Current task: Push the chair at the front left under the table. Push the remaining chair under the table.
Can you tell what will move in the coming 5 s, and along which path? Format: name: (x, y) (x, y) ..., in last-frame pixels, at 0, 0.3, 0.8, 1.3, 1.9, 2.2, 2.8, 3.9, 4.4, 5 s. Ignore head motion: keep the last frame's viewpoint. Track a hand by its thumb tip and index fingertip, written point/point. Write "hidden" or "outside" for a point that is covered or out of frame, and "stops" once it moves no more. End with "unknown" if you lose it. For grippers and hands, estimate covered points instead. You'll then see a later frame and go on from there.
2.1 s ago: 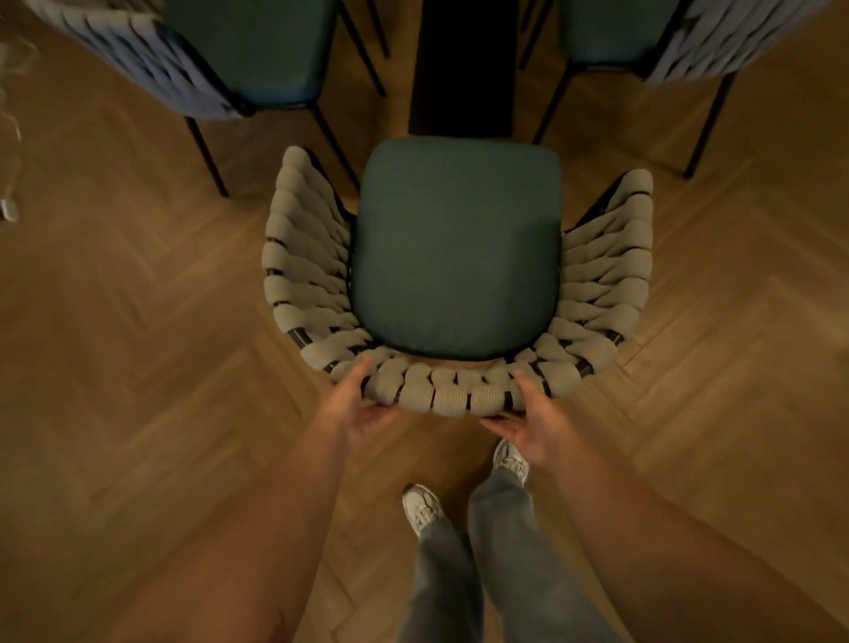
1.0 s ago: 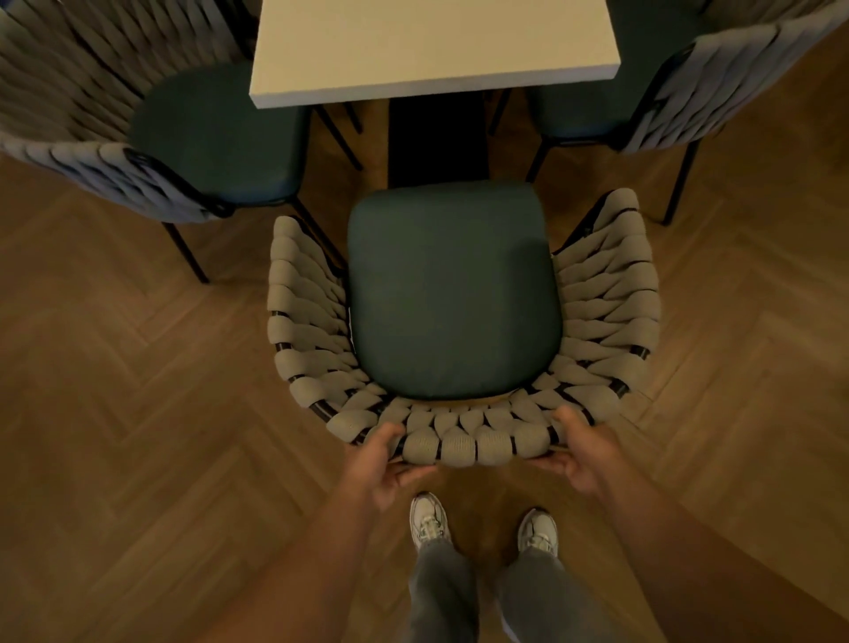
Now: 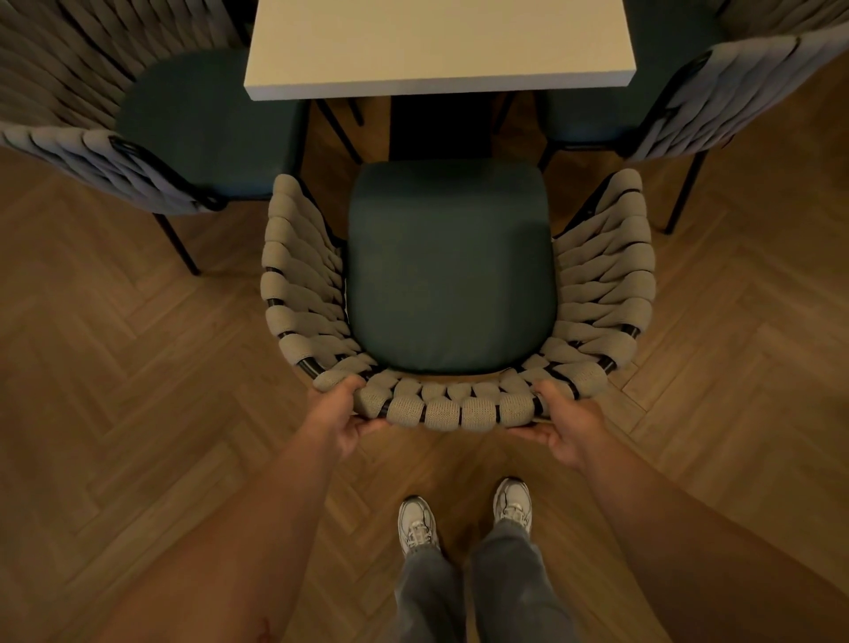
left hand: (369, 386)/(361, 382) (374, 388)/(364, 386) (367, 397)/(361, 400) (344, 561)/(350, 535) outside outside outside outside outside outside
right hand: (531, 389)/(529, 392) (536, 389)/(534, 393) (538, 396)/(543, 403) (525, 542)/(523, 530) outside/(432, 639) (277, 617)/(292, 605) (99, 456)/(123, 453) outside outside outside

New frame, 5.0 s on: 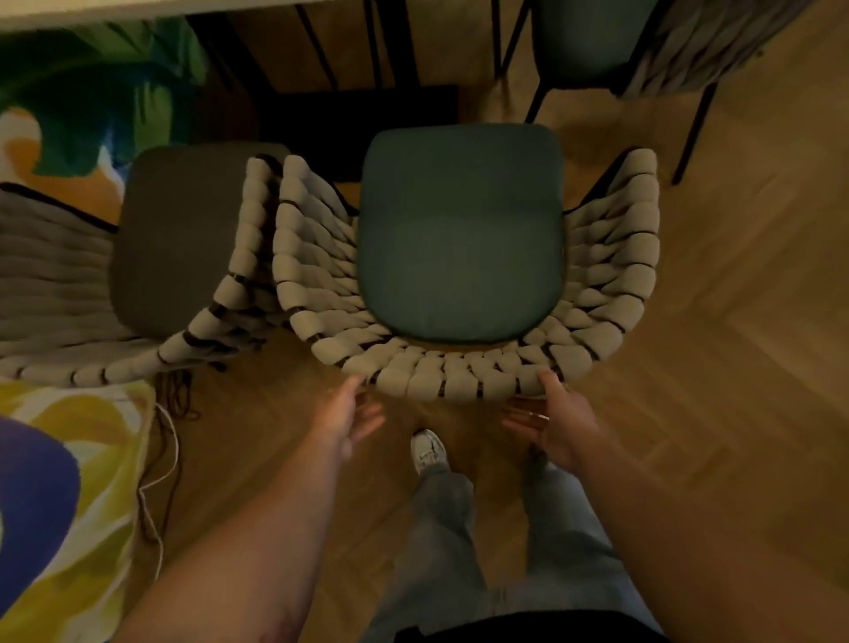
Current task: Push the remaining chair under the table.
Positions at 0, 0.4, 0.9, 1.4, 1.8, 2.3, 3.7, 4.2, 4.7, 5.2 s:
woven chair with green seat: (462, 256) (462, 256) (461, 224) (462, 210) (462, 208) (461, 197) stops
left hand: (363, 374)/(364, 384) (365, 356)/(335, 341) (376, 310)/(344, 294) (376, 288)/(348, 274) (378, 284)/(350, 274) (382, 323)/(378, 315) (80, 598)/(87, 585) (31, 454)/(43, 445) (12, 355)/(30, 354) (32, 349)/(50, 334)
right hand: (535, 370)/(528, 381) (515, 367)/(517, 367) (523, 310)/(520, 312) (519, 288)/(516, 290) (520, 286)/(517, 291) (523, 310)/(523, 324) (227, 489)/(239, 489) (117, 398)/(137, 403) (89, 359)/(121, 364) (105, 352)/(113, 353)

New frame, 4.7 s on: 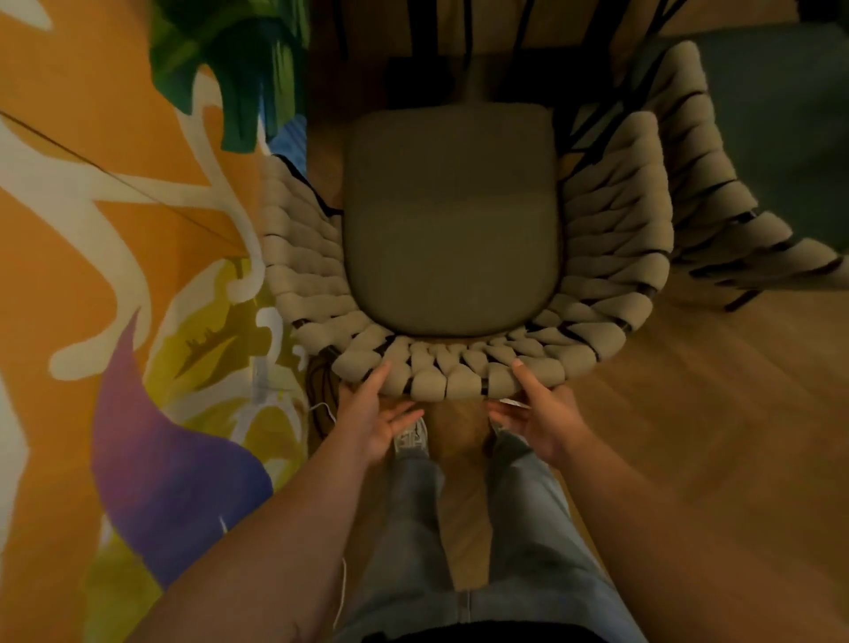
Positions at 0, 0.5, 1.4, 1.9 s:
woven chair with gray-brown seat: (454, 245) (453, 236) (468, 191) (461, 195)
left hand: (393, 366)/(368, 363) (394, 358)/(376, 338) (414, 298)/(398, 293) (405, 298)/(390, 290)
right hand: (510, 364)/(510, 368) (509, 354)/(509, 355) (529, 285)/(525, 285) (520, 288)/(515, 291)

